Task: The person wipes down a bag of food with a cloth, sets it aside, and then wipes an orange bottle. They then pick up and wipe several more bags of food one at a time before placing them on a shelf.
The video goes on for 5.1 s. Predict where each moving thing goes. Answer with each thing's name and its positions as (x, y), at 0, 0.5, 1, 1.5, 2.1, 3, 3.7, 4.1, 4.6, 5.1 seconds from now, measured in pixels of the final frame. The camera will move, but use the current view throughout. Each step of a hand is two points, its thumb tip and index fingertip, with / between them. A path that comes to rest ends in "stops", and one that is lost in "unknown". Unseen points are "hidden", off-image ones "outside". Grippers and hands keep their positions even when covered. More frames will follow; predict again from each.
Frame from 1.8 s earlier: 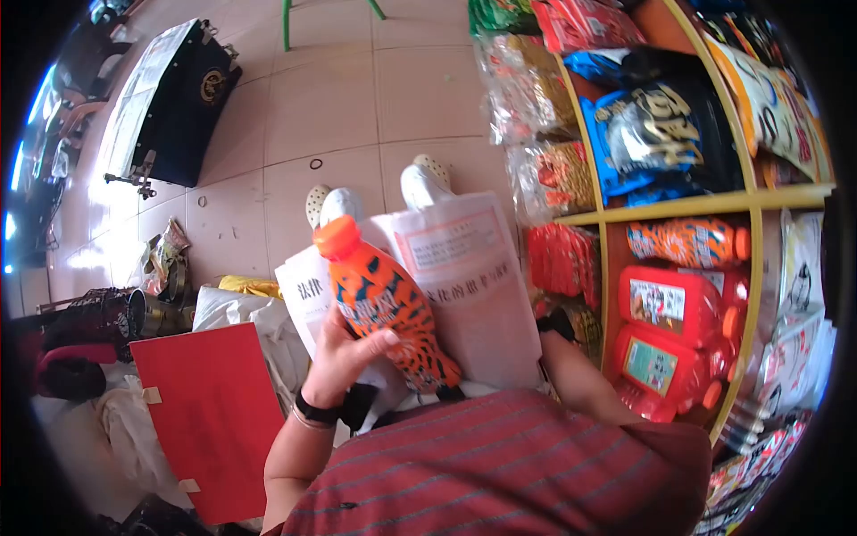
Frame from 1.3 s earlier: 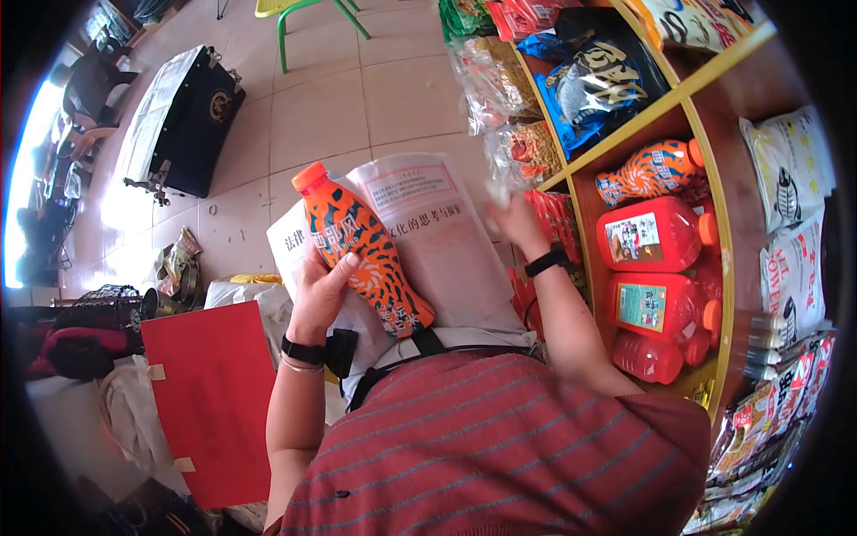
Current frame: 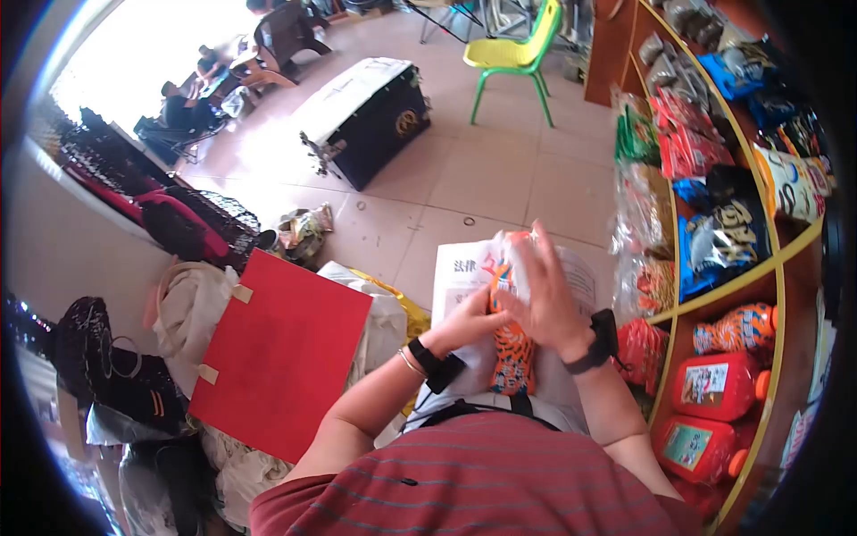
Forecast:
orange patterned bottle: (513, 328) (516, 325) (511, 315) (515, 316) (516, 322) (509, 317) (510, 318) (513, 320) (529, 273) (515, 266)
white cloth: (509, 255) (494, 263) (508, 286) (522, 245) (530, 260) (530, 337) (511, 267) (516, 271) (556, 259) (546, 262)
left hand: (514, 317)/(515, 289) (521, 329)/(522, 295) (516, 323)/(512, 287) (511, 333)/(519, 292) (510, 340)/(520, 305) (504, 343)/(516, 297) (503, 336)/(513, 291) (506, 340)/(518, 299) (512, 335)/(516, 290) (511, 332)/(514, 296)
right hand: (501, 286)/(520, 238) (495, 293)/(494, 264) (520, 296)/(519, 264) (507, 263)/(491, 260) (502, 273)/(500, 269) (503, 349)/(512, 339) (500, 255)/(494, 252) (498, 277)/(493, 267) (531, 252)/(530, 225) (505, 279)/(511, 230)

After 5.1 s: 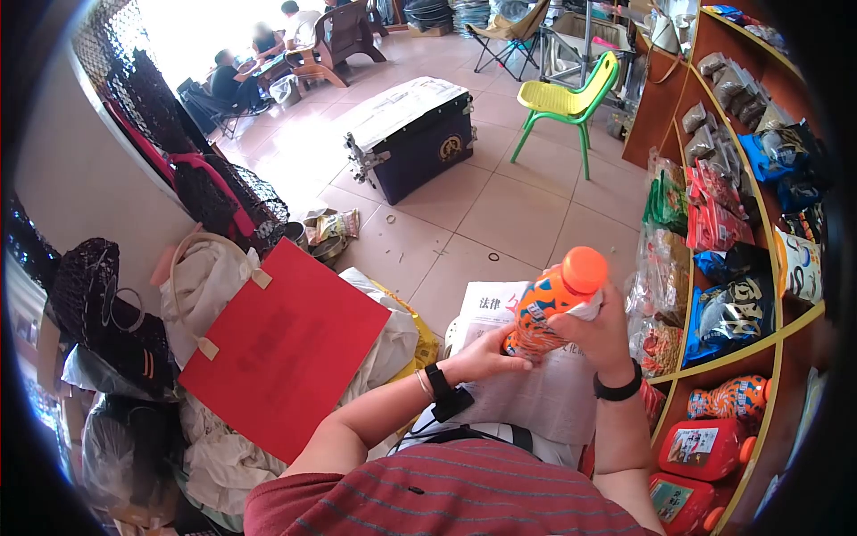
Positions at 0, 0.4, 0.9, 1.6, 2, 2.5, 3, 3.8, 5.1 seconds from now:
orange patterned bottle: (549, 308) (534, 283) (550, 281) (557, 279) (562, 285) (562, 285) (554, 288) (566, 288) (571, 289)
white cloth: (585, 310) (539, 331) (550, 326) (555, 332) (588, 305) (580, 319) (580, 315) (564, 328) (572, 325)
right hand: (547, 319)/(558, 275) (506, 338)/(516, 315) (517, 333)/(523, 310) (523, 332)/(535, 313) (552, 304)/(557, 286) (538, 321)/(546, 297) (536, 326)/(542, 295) (532, 331)/(537, 305) (541, 326)/(542, 302)

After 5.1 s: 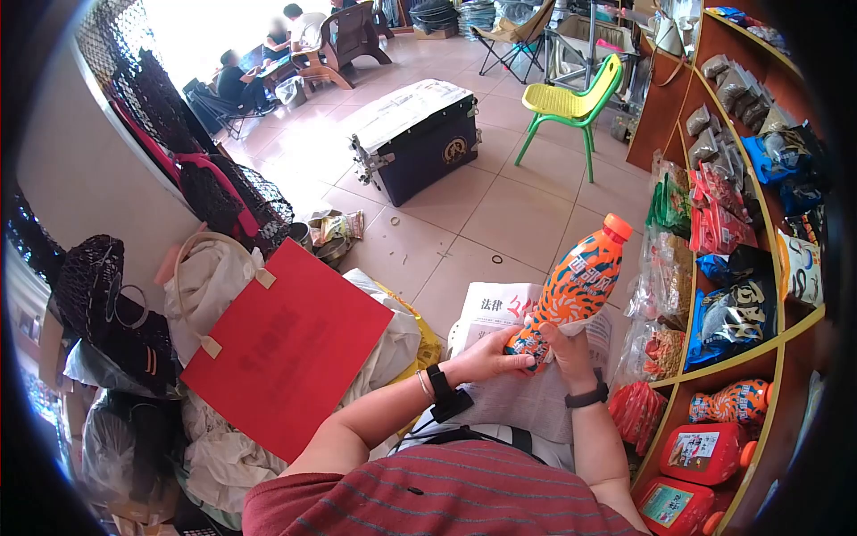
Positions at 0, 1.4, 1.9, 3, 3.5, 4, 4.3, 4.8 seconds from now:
orange patterned bottle: (573, 291) (576, 291) (576, 292) (572, 304) (564, 301) (557, 291) (554, 280) (543, 273)
white cloth: (573, 327) (576, 326) (576, 326) (638, 246) (626, 267) (598, 286) (557, 326) (569, 305)
left hand: (533, 359)/(535, 341) (533, 359)/(534, 343) (533, 358)/(535, 343) (532, 367)/(535, 340) (530, 367)/(534, 341) (529, 366)/(536, 338) (525, 357)/(533, 336) (521, 344)/(529, 334)
right hand: (542, 328)/(544, 303) (545, 324)/(546, 305) (544, 326)/(547, 303) (598, 254)/(596, 235) (588, 287)/(579, 252) (558, 312)/(560, 274) (522, 333)/(528, 302) (543, 310)/(549, 302)

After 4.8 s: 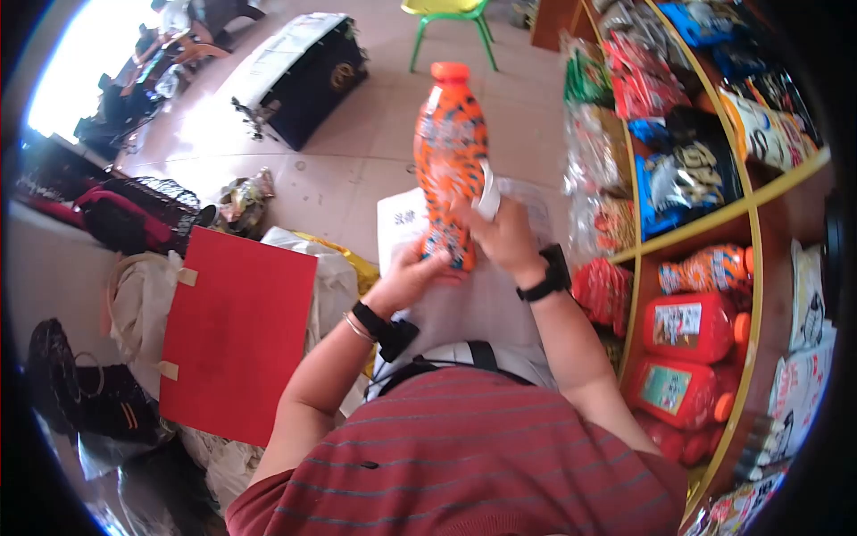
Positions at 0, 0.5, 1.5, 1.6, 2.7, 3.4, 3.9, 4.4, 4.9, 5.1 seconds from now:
orange patterned bottle: (450, 167) (416, 161) (688, 244) (689, 255) (697, 267) stops
white cloth: (486, 194) (513, 195) (694, 282) (696, 289) (658, 284) hidden hidden hidden (587, 342) (597, 340)
newspaper: (459, 288) (459, 288) (459, 288) (459, 288) (459, 288) (471, 254) (481, 252) (481, 290) (478, 316) (477, 318)
left hand: (446, 252)/(454, 238) (427, 240)/(443, 232) (459, 270)/(464, 242) (459, 269)/(465, 244) (457, 266)/(467, 249) (442, 275)/(444, 241) (434, 263)/(431, 192) (432, 316)/(426, 240) (444, 329)/(449, 262) (444, 324)/(453, 262)
right hand: (456, 208)/(463, 197) (555, 159)/(491, 170) (672, 257)/(700, 244) (676, 266)/(704, 256) (661, 289)/(674, 260) (543, 314)/(542, 299) (530, 333)/(528, 319) (520, 349)/(519, 338) (592, 322)/(581, 328) (625, 326)/(610, 322)

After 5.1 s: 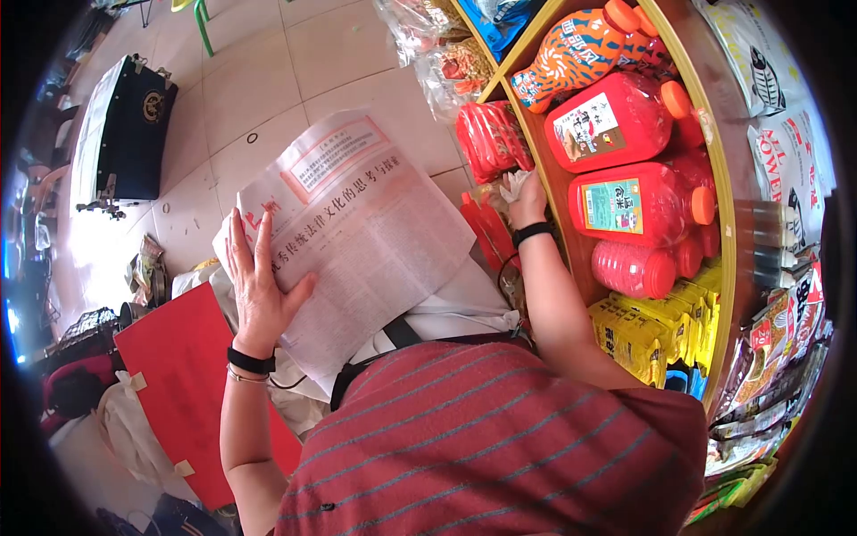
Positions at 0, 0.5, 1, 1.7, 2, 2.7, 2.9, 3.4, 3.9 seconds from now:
white cloth: (512, 188) (510, 175) (510, 173) (488, 205) (439, 202) (406, 173) (468, 193) (496, 173) (496, 169)
newspaper: (348, 244) (347, 243) (344, 231) (342, 232) (326, 234) (329, 230) (330, 229) (334, 233) (334, 225)
bunch of red and gold food packets: (490, 139) (487, 138) (488, 135) (468, 153) (396, 152) (375, 117) stops
left hand: (309, 275)/(267, 213) (307, 264)/(270, 206) (303, 267)/(264, 212) (295, 269)/(260, 214) (286, 274)/(247, 226) unknown
right hand: (534, 159)/(516, 162) (529, 140)/(515, 148) (524, 135)/(513, 151) (499, 162)/(480, 161) (436, 156)/(422, 163) (397, 162)/(400, 169) (452, 178)/(454, 182) (503, 142)/(497, 144) (503, 130)/(494, 137)

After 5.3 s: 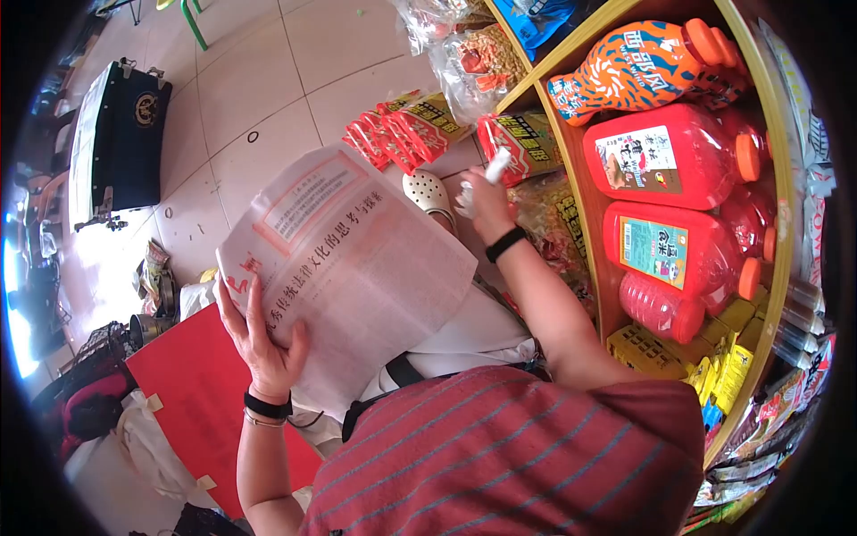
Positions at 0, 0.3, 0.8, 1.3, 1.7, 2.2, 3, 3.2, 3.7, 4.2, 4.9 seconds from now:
white cloth: (479, 185) (503, 193) (495, 184) (477, 189) (480, 297) (261, 149) (251, 246) (288, 237) (297, 336) (298, 246) (255, 304)
newspaper: (345, 272) (349, 276) (351, 286) (342, 299) (318, 312) stops
red and gold food packet: (520, 143) (520, 143) (514, 142) (432, 127) (270, 308) (297, 329) (303, 307) (295, 304) (297, 282) (298, 303) (305, 293)
left hand: (298, 322)/(253, 280) (299, 322)/(257, 278) (300, 324)/(255, 274) (300, 325)/(259, 273) (248, 331)/(202, 285) (277, 365)/(276, 324) (292, 343)/(295, 321) (291, 345)/(293, 321) (297, 343)/(291, 318) (289, 344)/(295, 327) (297, 342)/(296, 321)
right hand: (466, 174)/(465, 169) (497, 177)/(495, 180) (498, 164)/(494, 168) (480, 140)/(447, 125) (435, 332)/(412, 310) (270, 202)/(275, 190) (269, 280)/(239, 258) (296, 280)/(275, 247) (318, 352)/(286, 334) (326, 240)/(301, 208) (279, 296)/(248, 272)

